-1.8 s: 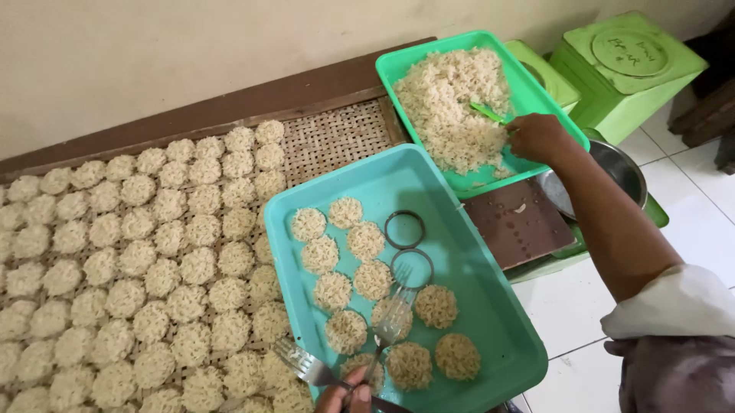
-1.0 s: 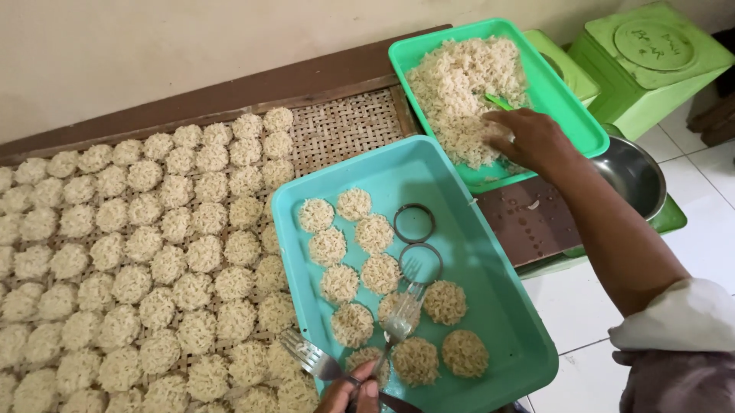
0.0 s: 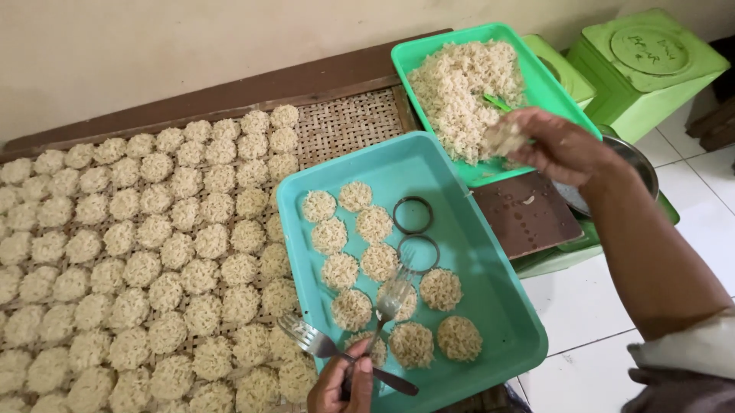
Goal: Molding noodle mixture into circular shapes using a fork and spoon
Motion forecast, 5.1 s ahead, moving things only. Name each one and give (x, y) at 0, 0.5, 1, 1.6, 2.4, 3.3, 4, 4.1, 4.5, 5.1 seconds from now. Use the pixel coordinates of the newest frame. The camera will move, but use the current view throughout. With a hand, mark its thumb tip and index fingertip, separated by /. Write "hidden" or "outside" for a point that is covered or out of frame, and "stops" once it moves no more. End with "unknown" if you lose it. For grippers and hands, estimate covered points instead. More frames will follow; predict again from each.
metal fork: (380, 325) (378, 325) (379, 327) (381, 326) (374, 332) (382, 334) (383, 336) (384, 336) stops
clump of noodle mixture: (505, 138) (419, 255) (414, 254) (415, 256) (421, 252) stops
left hand: (371, 368)/(367, 344) (367, 367)/(368, 346) (367, 370)/(369, 349) (370, 367)/(370, 348) (360, 372)/(359, 356) (368, 372)/(369, 357) (368, 376)/(369, 358) stops
right hand: (520, 121)/(504, 119) (447, 254)/(404, 257) (438, 238)/(408, 225) (421, 242)/(406, 241) (503, 137)/(491, 131) (507, 157)/(504, 146) (528, 124)/(542, 132) (536, 140)/(536, 134) (511, 156)/(512, 139) (511, 156)/(514, 141)

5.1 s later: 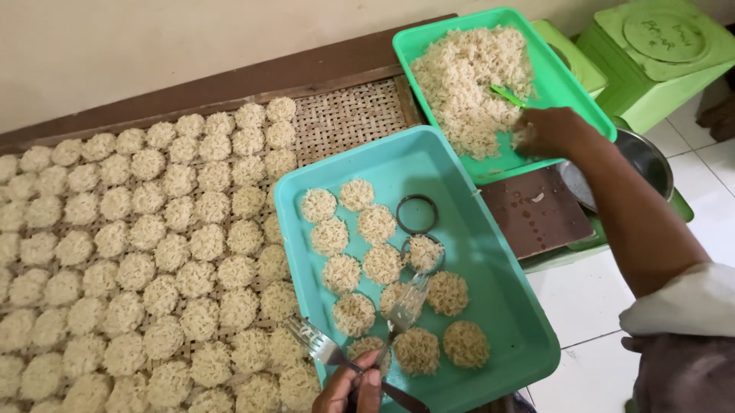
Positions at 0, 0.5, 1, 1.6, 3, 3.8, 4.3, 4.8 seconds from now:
metal fork: (390, 337) (371, 332) (367, 330) (369, 333) (355, 262) (420, 278) (408, 286) (399, 283)
metal fork: (355, 367) (341, 368) (337, 368) (340, 369) (314, 300) (568, 222) (510, 247) (492, 244)
clump of noodle mixture: (523, 138) (433, 179) (414, 207) stops
left hand: (376, 379)/(376, 360) (358, 376)/(359, 357) (355, 375)/(353, 355) (358, 377)/(358, 356) (346, 311)/(345, 284) (414, 297)/(421, 275) (398, 308)/(399, 292) (387, 305)/(384, 284)
right hand: (517, 148)/(520, 132) (431, 190)/(420, 178) (418, 195)/(411, 193) (463, 161)/(457, 163) (429, 263)/(400, 241) (641, 226)/(637, 209) (530, 246)/(535, 234) (515, 254)/(519, 242)

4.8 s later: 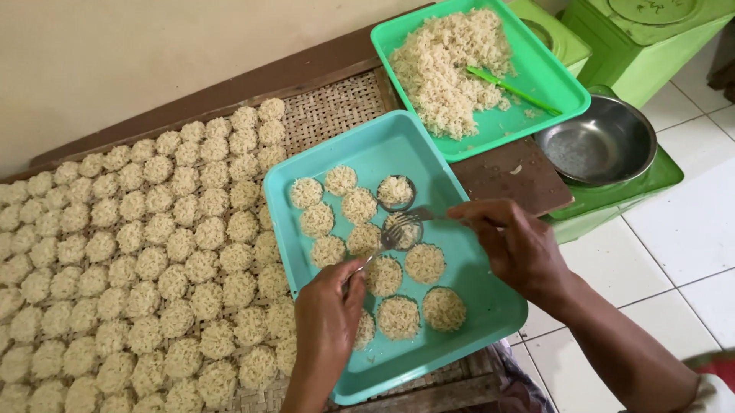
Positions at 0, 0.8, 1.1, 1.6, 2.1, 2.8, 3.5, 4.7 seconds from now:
metal fork: (371, 258) (376, 255) (362, 253) (364, 253) (363, 254) (362, 252) (355, 259) (337, 266)
metal fork: (450, 217) (458, 216) (451, 215) (444, 216) (440, 216) (439, 215) (441, 217) (425, 219)
left hand: (360, 279)/(358, 261) (367, 273)/(368, 253) (352, 272)/(355, 254) (355, 277)/(357, 255) (356, 268)/(356, 254) (353, 269)/(353, 250) (349, 275)/(349, 259) (328, 290)/(327, 270)
right hand: (473, 225)/(473, 212) (484, 225)/(479, 213) (472, 228)/(468, 214) (466, 231)/(461, 218) (465, 228)/(463, 217) (467, 227)/(465, 217) (471, 220)/(465, 210) (446, 227)/(439, 215)

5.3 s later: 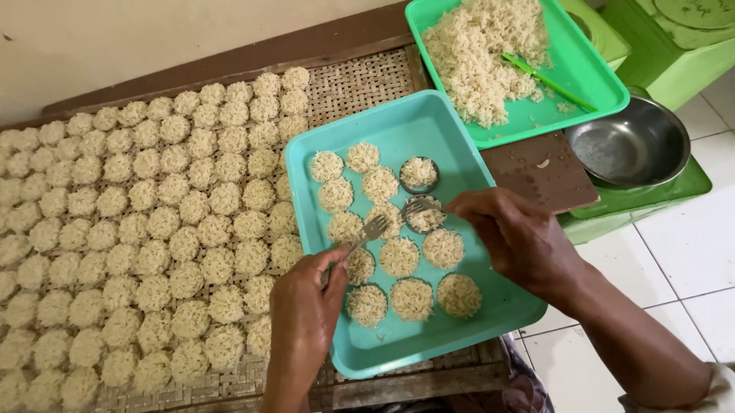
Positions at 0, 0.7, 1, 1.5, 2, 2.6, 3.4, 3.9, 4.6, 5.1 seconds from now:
metal fork: (353, 248) (341, 251) (347, 245) (355, 241) (345, 239) (336, 237) (344, 247) (345, 250) (349, 246) (334, 257)
metal fork: (455, 206) (439, 212) (546, 109) (527, 92) (540, 81) (556, 77) (428, 197) (433, 201) (437, 200) (432, 204)
left hand: (341, 270)/(339, 251) (332, 273)/(329, 253) (335, 264)/(332, 246) (342, 262)/(342, 244) (333, 259)/(331, 243) (326, 262)/(326, 242) (333, 271)/(335, 251) (333, 275)/(334, 254) (339, 266)/(340, 248) (324, 282)/(324, 262)
right hand: (467, 226)/(464, 210) (452, 221)/(450, 210) (594, 96)/(600, 92) (554, 74)/(556, 78) (581, 74)/(587, 73) (608, 63)/(613, 71) (450, 196)/(446, 185) (459, 203)/(450, 188) (471, 199)/(463, 187) (457, 202)/(454, 191)

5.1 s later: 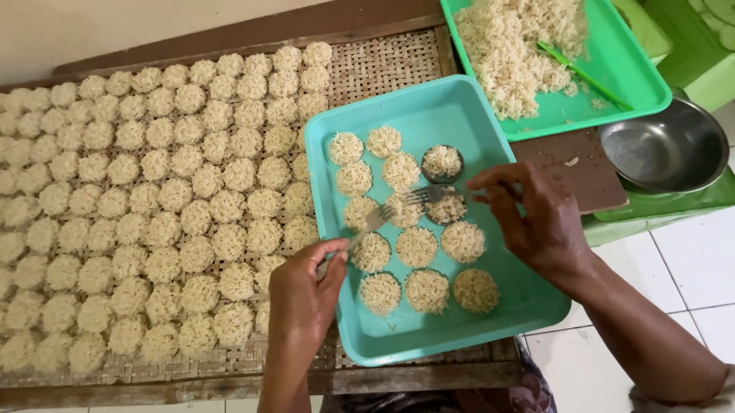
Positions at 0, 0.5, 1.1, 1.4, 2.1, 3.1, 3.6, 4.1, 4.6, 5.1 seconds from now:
metal fork: (354, 240) (354, 242) (355, 241) (349, 239) (358, 233) (395, 234) (403, 231) (405, 229) (401, 220) (411, 219)
metal fork: (463, 193) (462, 201) (459, 180) (460, 199) (447, 180) (504, 188) (494, 201) (523, 197) (518, 187) (501, 189)
left hand: (342, 265)/(342, 244) (341, 267)/(341, 245) (346, 262)/(346, 245) (340, 262)/(341, 242) (350, 248)/(350, 230) (387, 247)/(387, 231) (395, 245)/(398, 232) (398, 243)/(402, 230) (392, 232)/(395, 222) (404, 228)/(410, 217)
right hand: (490, 192)/(489, 180) (495, 195)/(494, 185) (501, 179)/(497, 166) (492, 196)/(490, 185) (482, 178)/(471, 167) (541, 188)/(532, 178) (511, 208)/(503, 194) (549, 198)/(545, 183) (552, 185)/(547, 177) (517, 182)/(508, 181)

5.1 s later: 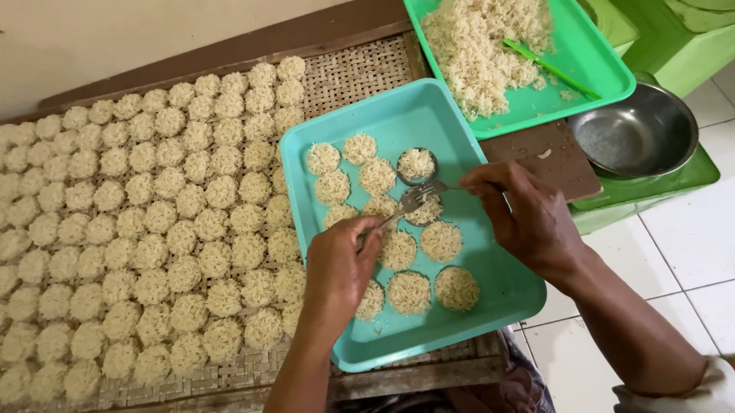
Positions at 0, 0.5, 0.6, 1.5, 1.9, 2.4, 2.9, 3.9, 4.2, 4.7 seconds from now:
metal fork: (382, 224) (379, 226) (377, 226) (380, 228) (386, 224) (389, 233) (344, 228) (349, 239) (376, 245) (374, 232)
metal fork: (464, 188) (479, 176) (480, 173) (483, 178) (492, 186) (494, 190) (477, 200) (476, 197) (471, 199) (498, 183)
left hand: (376, 232)/(383, 221) (370, 238)/(379, 227) (368, 242)/(374, 229) (373, 241)/(376, 227) (379, 239)/(384, 222) (379, 250)/(383, 231) (330, 258)/(330, 233) (337, 261)/(337, 243) (370, 257)/(373, 240) (368, 250)/(368, 232)
right hand: (479, 181)/(469, 180) (510, 161)/(497, 159) (516, 161)/(505, 158) (506, 180)/(502, 169) (519, 191)/(514, 177) (535, 192)/(539, 183) (497, 204)/(492, 192) (526, 189)/(523, 179) (505, 191)/(497, 185) (527, 181)/(529, 171)

